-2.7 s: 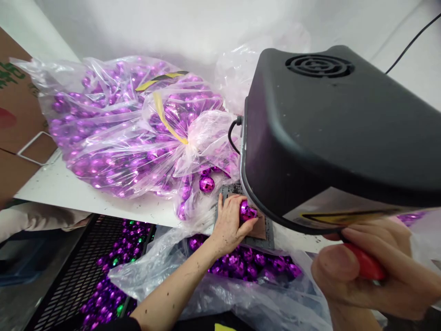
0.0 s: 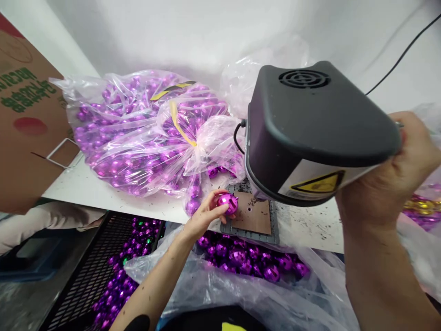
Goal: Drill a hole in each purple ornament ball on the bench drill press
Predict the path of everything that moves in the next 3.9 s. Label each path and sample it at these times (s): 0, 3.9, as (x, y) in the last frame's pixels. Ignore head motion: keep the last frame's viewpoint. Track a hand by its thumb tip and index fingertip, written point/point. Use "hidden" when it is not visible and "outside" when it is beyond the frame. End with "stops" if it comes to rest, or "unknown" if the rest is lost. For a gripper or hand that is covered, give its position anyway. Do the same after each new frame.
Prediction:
left hand: (229, 205)/(230, 192) (225, 185)/(223, 172)

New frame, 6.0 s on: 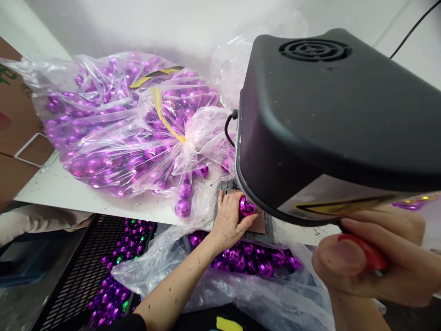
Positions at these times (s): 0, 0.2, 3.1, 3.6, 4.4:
red drill press feed handle: hidden (355, 252) hidden outside outside
purple ornament ball: hidden hidden (201, 201) (228, 208) (243, 204)
left hand: (256, 214)/(252, 197) (255, 215)/(252, 197) (211, 210)/(199, 186) (222, 199)/(232, 204) (247, 213)/(244, 195)

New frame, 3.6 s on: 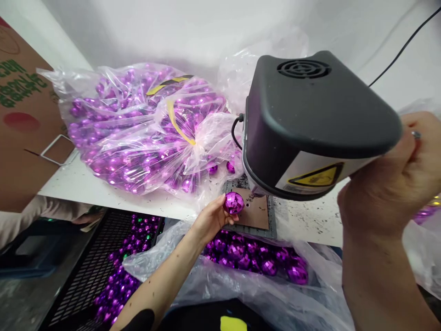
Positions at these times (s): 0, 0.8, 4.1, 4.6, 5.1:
red drill press feed handle: (412, 135) (415, 138) hidden (318, 235) hidden
purple ornament ball: (234, 203) (247, 201) (249, 208) (249, 208) (251, 203)
left hand: (227, 194)/(237, 200) (251, 209)/(248, 192) (257, 211)/(254, 200) (259, 211)/(255, 198) (260, 210)/(255, 196)
right hand: (400, 120)/(352, 138) (411, 117)/(356, 140) unknown

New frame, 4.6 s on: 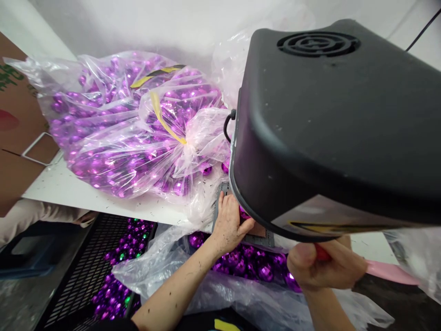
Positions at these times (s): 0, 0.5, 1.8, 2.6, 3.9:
red drill press feed handle: (321, 253) hidden (435, 131) (438, 137) (435, 135)
purple ornament ball: (245, 213) (247, 208) (290, 256) (284, 257) hidden
purple ornament ball: (225, 167) (225, 167) (225, 167) (225, 167) (208, 181)
left hand: (255, 217)/(251, 203) (256, 215)/(251, 200) (272, 231)/(301, 253) (261, 234)/(293, 256) (211, 180)/(213, 175)

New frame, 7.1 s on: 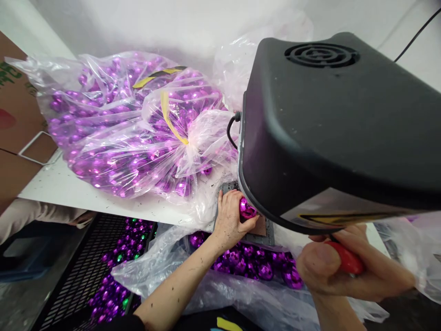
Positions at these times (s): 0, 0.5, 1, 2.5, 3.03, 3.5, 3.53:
red drill press feed handle: hidden (420, 210) hidden outside (405, 253) (359, 260) (357, 260)
purple ornament ball: (206, 169) (206, 169) (206, 169) (247, 209) stops
left hand: (258, 218)/(250, 199) (255, 220)/(250, 203) (230, 199)/(231, 190) (251, 215)/(246, 198) stops

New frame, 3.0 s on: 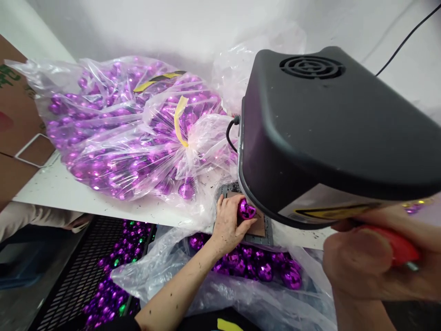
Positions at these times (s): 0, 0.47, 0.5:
red drill press feed handle: (391, 246) (352, 254) (349, 255)

